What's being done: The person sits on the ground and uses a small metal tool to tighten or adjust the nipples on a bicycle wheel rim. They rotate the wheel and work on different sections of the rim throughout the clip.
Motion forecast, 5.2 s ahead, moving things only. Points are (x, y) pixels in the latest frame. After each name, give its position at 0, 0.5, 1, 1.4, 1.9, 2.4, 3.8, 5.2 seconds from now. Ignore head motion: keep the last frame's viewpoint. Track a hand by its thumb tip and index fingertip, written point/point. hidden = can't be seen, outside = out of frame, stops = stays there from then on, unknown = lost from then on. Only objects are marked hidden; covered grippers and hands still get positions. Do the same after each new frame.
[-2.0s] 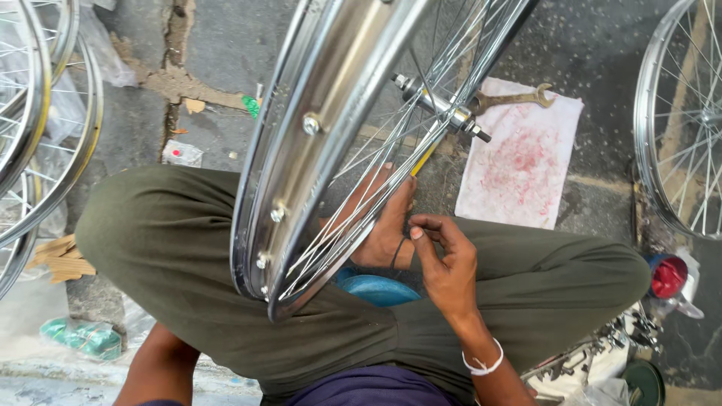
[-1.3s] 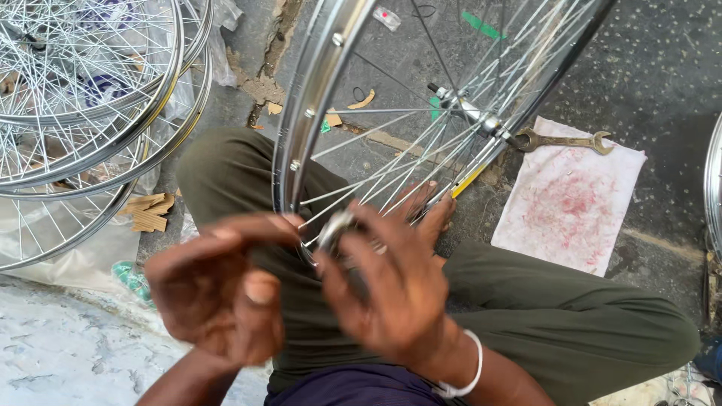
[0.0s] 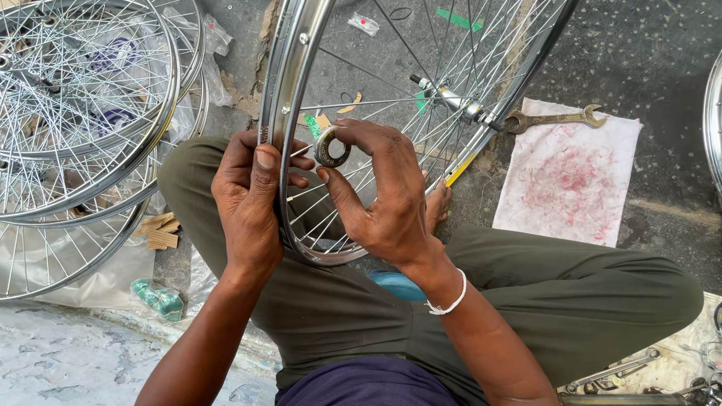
chrome spoked bicycle wheel: (451, 99) (455, 109) (461, 112) (461, 112) (456, 113) (456, 108) (444, 106) (445, 103)
small round metal spoke wrench: (333, 147) (303, 161) (302, 164) (303, 162) (297, 164) (295, 158) (309, 185) (300, 179)
left hand: (264, 154)/(282, 142) (263, 155)/(273, 148) (259, 154)/(270, 147) (260, 159)/(271, 150) (258, 158)/(269, 156) (258, 157)/(274, 154) (267, 181)/(282, 172) (263, 178)/(277, 167)
right hand: (322, 173)/(339, 136) (306, 177)/(302, 142) (309, 189)/(297, 133) (301, 184)/(306, 146) (303, 192)/(298, 136) (313, 189)/(317, 161) (307, 199)/(307, 166) (305, 200)/(310, 173)

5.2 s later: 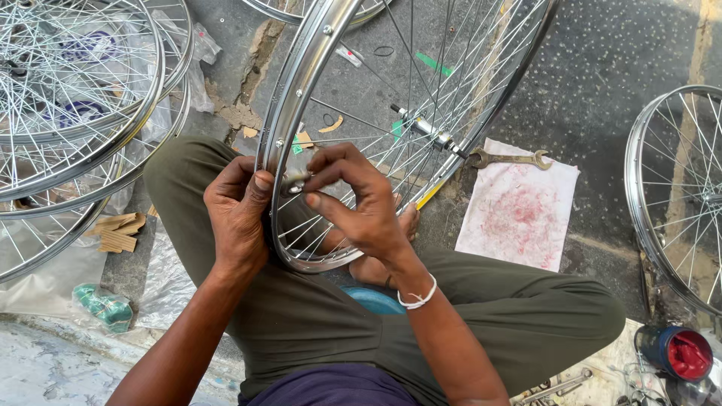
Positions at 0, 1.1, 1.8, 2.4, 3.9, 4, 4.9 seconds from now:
chrome spoked bicycle wheel: (425, 129) (435, 128) (435, 130) (438, 130) (438, 139) stops
left hand: (260, 178)/(271, 171) (267, 186)/(278, 183) (273, 197)/(296, 184) (271, 194)/(286, 180) (259, 178)/(272, 177) (266, 182)/(284, 173) (266, 182)/(284, 170)
right hand: (298, 202)/(305, 177) (300, 214)/(300, 174) (291, 204)/(309, 181) (296, 208)/(309, 185) (299, 201)/(306, 178) (299, 202)/(313, 194) (293, 206)/(302, 186)

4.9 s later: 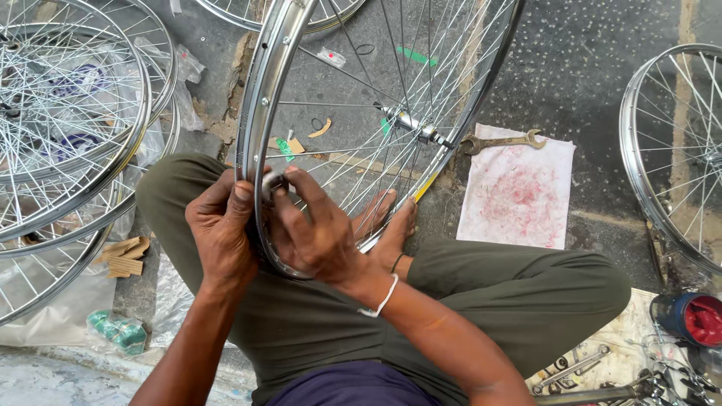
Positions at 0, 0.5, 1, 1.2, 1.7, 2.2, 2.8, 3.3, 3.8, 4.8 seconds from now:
small round metal spoke wrench: (274, 186) (290, 188) (273, 197) (278, 194) (272, 197) (271, 199) (265, 199) (280, 197) (306, 145) (284, 155)
left hand: (242, 183)/(261, 170) (248, 183)/(272, 195) (236, 186)/(253, 191) (243, 196)/(260, 182) (238, 175)/(258, 183) (245, 201)/(266, 189) (242, 196)/(264, 180) (245, 192)/(265, 175) (251, 144)/(264, 163) (253, 153)/(264, 154)
right hand: (275, 206)/(280, 185) (302, 202)/(303, 168) (279, 218)/(270, 186) (289, 206)/(290, 160) (279, 203)/(281, 181) (273, 215)/(280, 198) (275, 216)/(280, 199) (277, 210)/(280, 189) (299, 164)/(314, 135) (275, 174)/(291, 142)

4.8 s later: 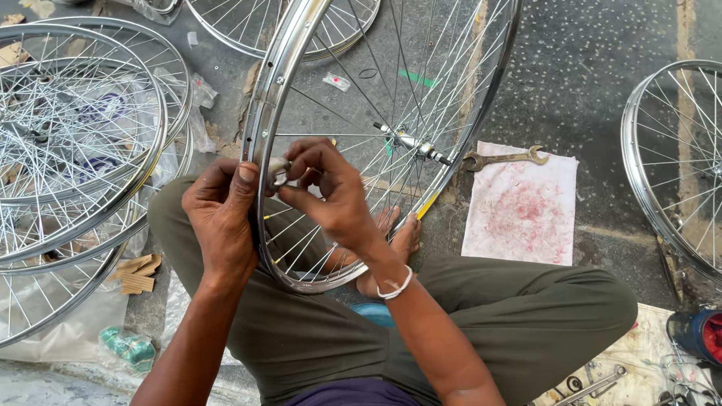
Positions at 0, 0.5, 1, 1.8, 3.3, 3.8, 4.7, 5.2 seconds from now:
chrome spoked bicycle wheel: (408, 142) (404, 142) (406, 143) (405, 149) (391, 144) (391, 147) (383, 146) (403, 129)
small round metal spoke wrench: (278, 173) (284, 181) (282, 179) (281, 173) (278, 190) (280, 196) (273, 201) (288, 189)
left hand: (248, 171)/(259, 172) (252, 169)/(263, 166) (248, 167)/(253, 167) (253, 181)/(273, 177) (246, 182)/(260, 183) (247, 182)/(260, 181) (240, 176)/(252, 176) (249, 186)/(267, 204)
right hand: (270, 191)/(284, 160) (276, 185)/(290, 159) (272, 190)/(287, 175) (272, 197)/(287, 174) (275, 208)/(281, 174) (280, 217)/(278, 191) (274, 211)/(274, 184) (293, 211)/(292, 166)

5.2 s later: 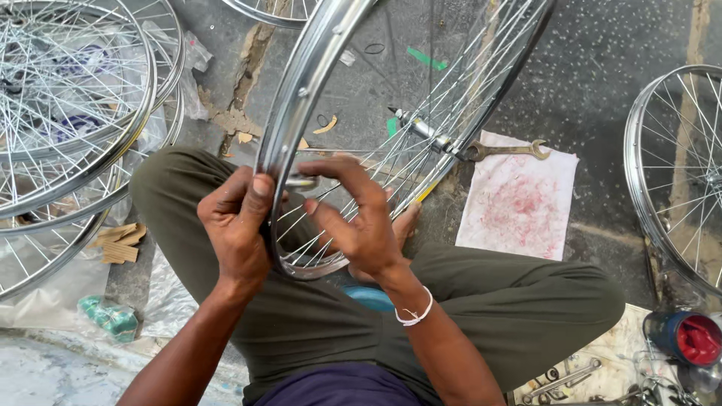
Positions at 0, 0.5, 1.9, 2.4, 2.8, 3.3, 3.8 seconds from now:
chrome spoked bicycle wheel: (424, 130) (427, 137) (422, 138) (424, 141) (424, 143) (421, 145) (385, 144)
small round metal spoke wrench: (300, 182) (294, 188) (299, 194) (296, 187) (298, 192) (296, 186) (336, 182)
left hand: (261, 175)/(276, 195) (263, 182)/(270, 182) (266, 186)/(274, 181) (273, 194)/(292, 186) (265, 180)/(269, 178) (270, 195)/(289, 191) (247, 139)/(268, 172)
right hand: (303, 205)/(306, 158) (293, 204)/(304, 189) (289, 206)/(307, 189) (287, 207)/(307, 187) (288, 202)/(306, 187) (285, 208)/(301, 192) (318, 192)/(344, 168)

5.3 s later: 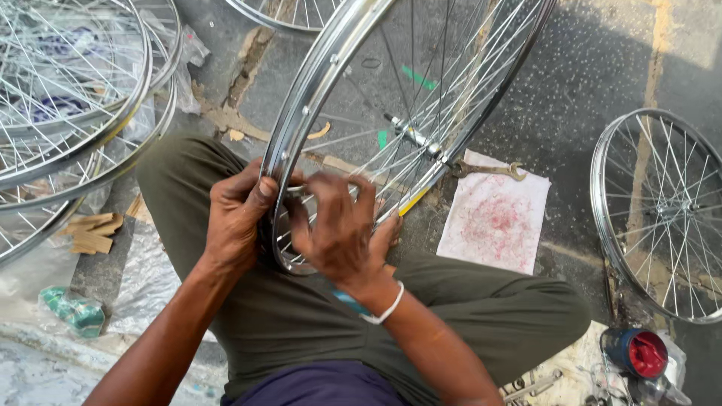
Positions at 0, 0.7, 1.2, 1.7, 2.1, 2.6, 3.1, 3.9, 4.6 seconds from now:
small round metal spoke wrench: (298, 191) (300, 193) (297, 187) (299, 189) (302, 187) (297, 189) (304, 191) (304, 191) (328, 200)
left hand: (275, 193)/(295, 186) (271, 186)/(285, 178) (271, 179)/(291, 175) (269, 178)/(286, 175) (272, 174)/(281, 179) (273, 177)/(280, 180) (276, 181)/(286, 182) (278, 191)/(292, 180) (277, 189)/(281, 177)
right hand: (290, 206)/(301, 187) (295, 206)/(303, 190) (294, 214)/(303, 192) (289, 206)/(301, 185) (301, 191)/(304, 182) (308, 189)/(309, 173) (307, 196)/(309, 185) (300, 221)/(310, 202) (315, 208)/(337, 188)

